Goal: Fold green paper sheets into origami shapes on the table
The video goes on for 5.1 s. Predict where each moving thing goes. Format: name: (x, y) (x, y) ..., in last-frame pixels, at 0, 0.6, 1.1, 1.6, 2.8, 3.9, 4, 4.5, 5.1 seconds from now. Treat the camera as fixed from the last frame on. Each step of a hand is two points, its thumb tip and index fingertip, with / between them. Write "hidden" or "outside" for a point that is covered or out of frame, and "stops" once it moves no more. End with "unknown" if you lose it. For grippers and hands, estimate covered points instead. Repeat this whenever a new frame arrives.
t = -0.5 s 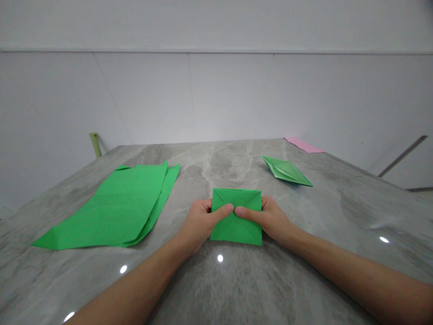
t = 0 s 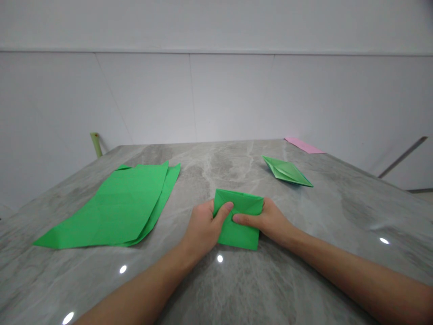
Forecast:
folded green origami paper: (238, 219) (238, 221) (239, 223) (238, 227) (235, 228) (224, 199) (226, 201) (240, 223) (243, 250)
left hand: (231, 203)/(230, 219) (242, 221)/(240, 218) (244, 225)/(243, 218) (237, 209)/(235, 223) (234, 207)/(228, 224) (214, 189)/(215, 197) (215, 189)/(215, 195) (233, 211)/(229, 221) (239, 226)/(220, 239)
right hand: (233, 220)/(231, 210) (237, 215)/(232, 213) (237, 213)/(240, 219) (235, 218)/(241, 224) (241, 208)/(244, 223) (249, 186)/(249, 196) (244, 191)/(246, 208) (241, 199)/(241, 208) (237, 206)/(243, 219)

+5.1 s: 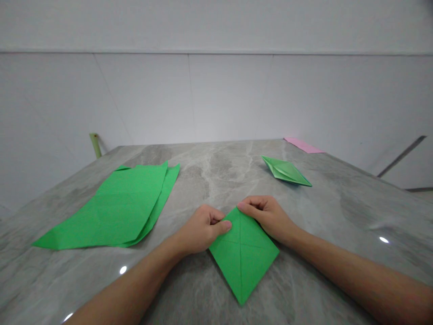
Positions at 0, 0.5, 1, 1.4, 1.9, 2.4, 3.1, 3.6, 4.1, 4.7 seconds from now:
folded green origami paper: (242, 250) (242, 241) (240, 242) (238, 243) (237, 243) (237, 243) (237, 243) (238, 236) stops
left hand: (237, 225)/(219, 239) (229, 223)/(233, 208) (221, 227)/(234, 235) (219, 227)/(235, 225) (220, 229)/(237, 224) (220, 230)/(238, 226) (223, 239)/(239, 230) (229, 249)/(238, 217) (230, 249)/(238, 218) (215, 214)/(230, 210)
right hand: (236, 206)/(241, 219) (236, 204)/(240, 217) (239, 206)/(239, 193) (240, 206)/(238, 193) (240, 207)/(236, 193) (241, 209)/(233, 194) (238, 221)/(231, 195) (237, 218)/(230, 193) (237, 226)/(228, 196) (236, 232)/(227, 198)

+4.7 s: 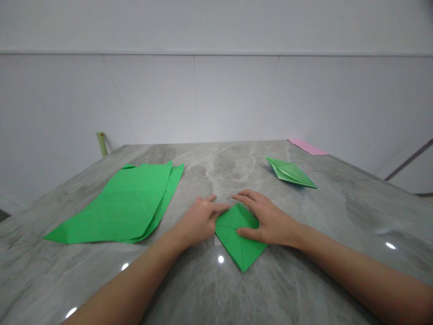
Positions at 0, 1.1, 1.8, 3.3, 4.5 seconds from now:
folded green origami paper: (242, 235) (243, 236) (242, 236) (244, 245) (243, 250)
left hand: (219, 213)/(233, 209) (242, 264)/(246, 216) (233, 252)/(243, 214) (234, 261)/(243, 240) (226, 263)/(240, 255)
right hand: (240, 232)/(231, 198) (242, 251)/(230, 200) (247, 272)/(229, 203) (242, 211)/(241, 183) (246, 205)/(247, 182)

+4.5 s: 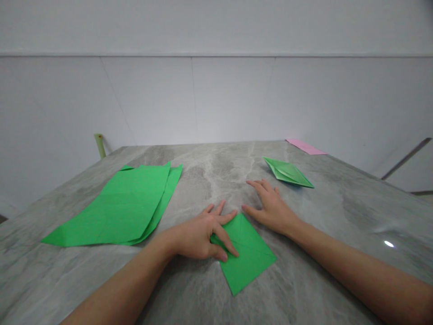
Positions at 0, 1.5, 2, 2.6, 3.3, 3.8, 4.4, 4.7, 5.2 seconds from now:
folded green origami paper: (241, 251) (240, 251) (240, 251) (240, 253) (240, 249) (238, 244) (231, 222) (232, 223) (227, 215)
left hand: (225, 263)/(238, 255) (227, 265)/(239, 229) (226, 264)/(239, 228) (228, 268)/(242, 228) (231, 262)/(241, 222) (234, 252)/(241, 216) (224, 226)/(224, 204) (224, 225)/(227, 206) (215, 213)/(224, 204)
right hand: (244, 206)/(246, 182) (243, 213)/(238, 185) (239, 223)/(237, 188) (240, 232)/(234, 191) (237, 246)/(232, 197) (238, 271)/(226, 204) (238, 222)/(240, 196) (242, 217)/(241, 199) (248, 200)/(242, 194)

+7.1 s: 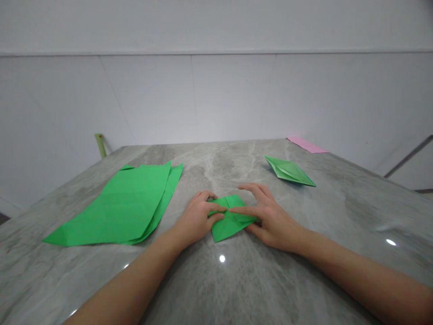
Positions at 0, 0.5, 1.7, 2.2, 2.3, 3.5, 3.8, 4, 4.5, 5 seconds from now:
folded green origami paper: (229, 216) (232, 207) (247, 199) (244, 208) (243, 210) (248, 209) stops
left hand: (221, 215)/(227, 210) (234, 228)/(230, 219) (236, 206)/(231, 199) (240, 209)/(237, 207) (238, 206)/(232, 197) (234, 199)/(231, 195) (230, 195)/(230, 195) (228, 192)/(231, 196) (234, 197)/(235, 205) (219, 183)/(230, 205)
right hand: (247, 221)/(229, 213) (243, 217)/(236, 220) (246, 194)/(246, 200) (242, 203)/(242, 209) (242, 203)/(244, 210) (245, 202)/(250, 208) stops

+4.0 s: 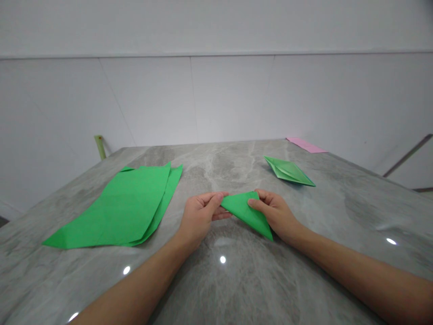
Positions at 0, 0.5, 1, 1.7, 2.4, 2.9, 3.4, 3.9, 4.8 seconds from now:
folded green origami paper: (248, 209) (248, 209) (247, 209) (248, 228) (255, 224) (240, 188) (248, 193) stops
left hand: (228, 193)/(231, 197) (234, 198)/(235, 206) (219, 183)/(230, 205) (248, 225)/(236, 239) (244, 229)/(227, 250) (235, 201)/(230, 225) (242, 209)/(239, 233) (245, 212)/(241, 238) (247, 216)/(246, 234)
right hand: (246, 202)/(252, 208) (246, 203)/(251, 209) (246, 202)/(252, 209) (241, 216)/(252, 222) (246, 216)/(255, 218) (240, 209)/(243, 215) (237, 220)/(247, 235) (239, 222)/(257, 238) (241, 216)/(255, 233)

